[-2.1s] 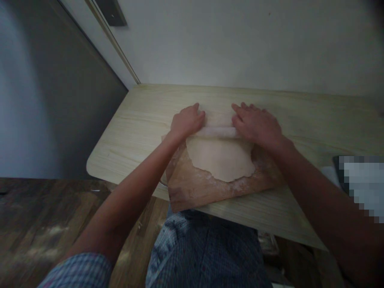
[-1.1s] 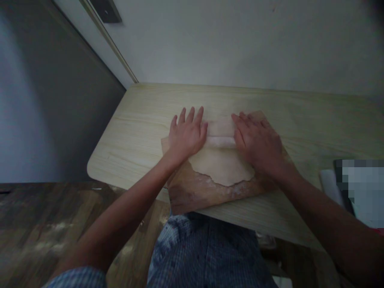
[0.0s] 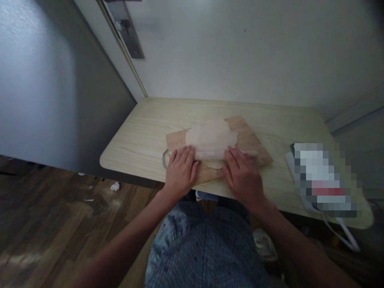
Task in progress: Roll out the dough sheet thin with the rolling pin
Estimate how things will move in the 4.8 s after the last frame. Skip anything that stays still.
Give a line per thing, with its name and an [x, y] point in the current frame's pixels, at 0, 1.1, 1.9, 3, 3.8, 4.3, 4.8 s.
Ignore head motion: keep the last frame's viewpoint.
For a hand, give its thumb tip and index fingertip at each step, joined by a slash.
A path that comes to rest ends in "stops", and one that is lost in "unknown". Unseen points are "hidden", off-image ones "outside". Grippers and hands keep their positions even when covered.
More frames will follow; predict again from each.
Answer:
wooden rolling pin: [212, 154] [212, 135] [211, 130] [210, 150] [215, 144] [212, 145] [213, 149]
left hand: [197, 162]/[196, 149] [209, 123]/[204, 121] [202, 115]/[198, 118] [202, 154]/[198, 144] [206, 131]/[203, 129] [200, 124]/[194, 118] [201, 134]/[199, 122]
right hand: [225, 167]/[222, 151] [215, 122]/[215, 113] [215, 117]/[217, 110] [219, 156]/[215, 147] [227, 141]/[226, 129] [222, 131]/[225, 121] [227, 138]/[223, 126]

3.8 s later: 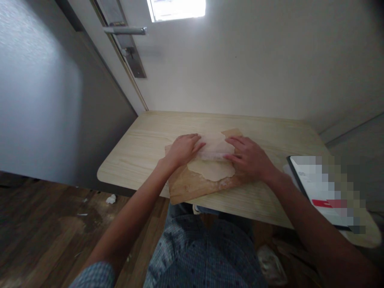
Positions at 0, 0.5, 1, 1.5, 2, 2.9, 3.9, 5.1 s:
wooden rolling pin: [213, 156] [210, 157] [212, 161] [213, 165] [216, 174] [229, 131] [236, 137] [237, 136]
left hand: [204, 144]/[201, 141] [198, 136]/[192, 131] [199, 147]/[198, 134] [197, 155]/[199, 139] [200, 170]/[200, 156] [167, 165]/[172, 158] [194, 153]/[190, 163] [193, 154]/[188, 163]
right hand: [225, 154]/[223, 142] [220, 143]/[222, 134] [225, 150]/[221, 139] [226, 158]/[223, 143] [229, 176]/[225, 161] [240, 151]/[237, 149] [242, 145]/[237, 147] [244, 146]/[239, 147]

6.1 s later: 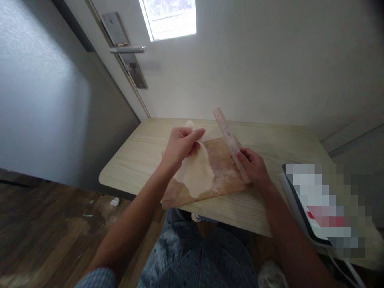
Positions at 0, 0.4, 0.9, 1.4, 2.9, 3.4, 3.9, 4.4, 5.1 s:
wooden rolling pin: [231, 143] [233, 142] [232, 143] [232, 143] [231, 145] [234, 144] [234, 144] [234, 145] [225, 157]
pale dough sheet: [194, 166] [210, 166] [210, 166] [210, 166] [209, 166] [209, 165] [206, 164] [203, 166] [201, 169]
left hand: [203, 132]/[196, 148] [210, 162]/[210, 151] [215, 167]/[215, 152] [218, 162]/[217, 149] [219, 180]/[225, 157] [216, 180]/[228, 160] [224, 173]/[222, 151] [222, 167]/[210, 150] [211, 166]/[204, 153]
right hand: [236, 153]/[233, 153] [237, 152]/[234, 151] [237, 152]/[234, 152] [236, 152]/[235, 151] [236, 153]/[233, 152] [238, 154]/[236, 153] [238, 153]/[236, 152] [237, 153]/[236, 153] [229, 165]/[227, 164]

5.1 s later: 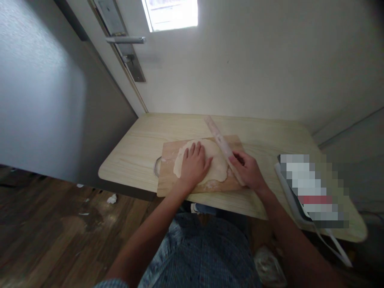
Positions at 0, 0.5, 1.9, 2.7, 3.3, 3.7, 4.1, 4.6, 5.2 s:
wooden rolling pin: [225, 149] [211, 156] [219, 149] [211, 154] [213, 155] [217, 153] [220, 152] [223, 150] [224, 148]
left hand: [211, 158]/[204, 146] [196, 145]/[196, 141] [221, 124]/[214, 126] [200, 139]/[197, 142] [202, 136]/[204, 132] [211, 131]/[211, 129] [215, 127]/[214, 126] [217, 124]/[219, 121] [223, 122]/[224, 122]
right hand: [229, 156]/[226, 155] [219, 164]/[217, 158] [219, 150]/[221, 147] [213, 163]/[221, 151] [214, 163]/[222, 148] [215, 162]/[222, 148] [221, 158]/[223, 146] [224, 154]/[221, 143] [224, 152]/[224, 146]

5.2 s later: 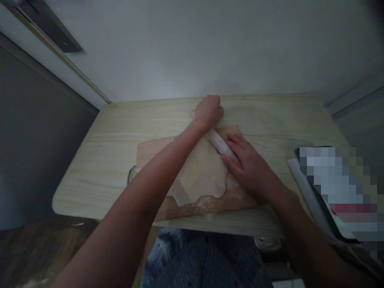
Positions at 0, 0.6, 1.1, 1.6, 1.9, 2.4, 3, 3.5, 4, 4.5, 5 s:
wooden rolling pin: [220, 144] [216, 148] [210, 157] [209, 165] [214, 164] [218, 159] [222, 155] [213, 164] [208, 168] [215, 162] [224, 153]
left hand: [216, 107]/[216, 107] [205, 118]/[205, 119] [194, 129]/[192, 133] [196, 141]/[193, 137] [204, 136]/[204, 123] [216, 127]/[215, 115] [226, 122]/[220, 121] [206, 137]/[201, 141] [206, 141]/[205, 133] [221, 134]/[219, 125] [240, 126]/[232, 124]
right hand: [223, 155]/[221, 143] [224, 157]/[220, 147] [213, 176]/[215, 154] [216, 181]/[225, 159] [217, 178]/[223, 157] [232, 165]/[228, 149] [232, 161]/[230, 147] [205, 184]/[203, 161] [203, 191]/[195, 179] [213, 183]/[202, 174] [231, 173]/[220, 152]

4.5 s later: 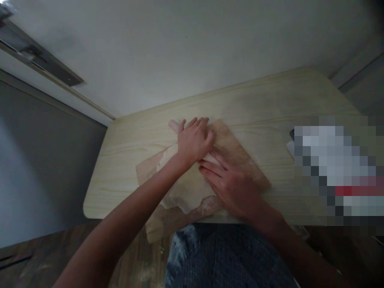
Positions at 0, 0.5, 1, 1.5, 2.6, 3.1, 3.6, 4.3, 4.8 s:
wooden rolling pin: [208, 157] [217, 147] [216, 148] [202, 154] [194, 178] [194, 180] [193, 150] [195, 174] [195, 191]
left hand: [210, 129]/[209, 120] [230, 118]/[224, 117] [216, 121]/[214, 121] [185, 141]/[179, 141] [180, 181]/[178, 161] [184, 182]/[179, 160] [172, 129]/[174, 128] [183, 173]/[176, 156] [188, 204]/[178, 177]
right hand: [208, 177]/[197, 170] [223, 166]/[210, 147] [223, 163]/[218, 144] [220, 158]/[217, 148] [221, 175]/[218, 157] [218, 176]/[215, 154] [195, 127]/[201, 117] [209, 170]/[207, 153] [218, 199]/[211, 172]

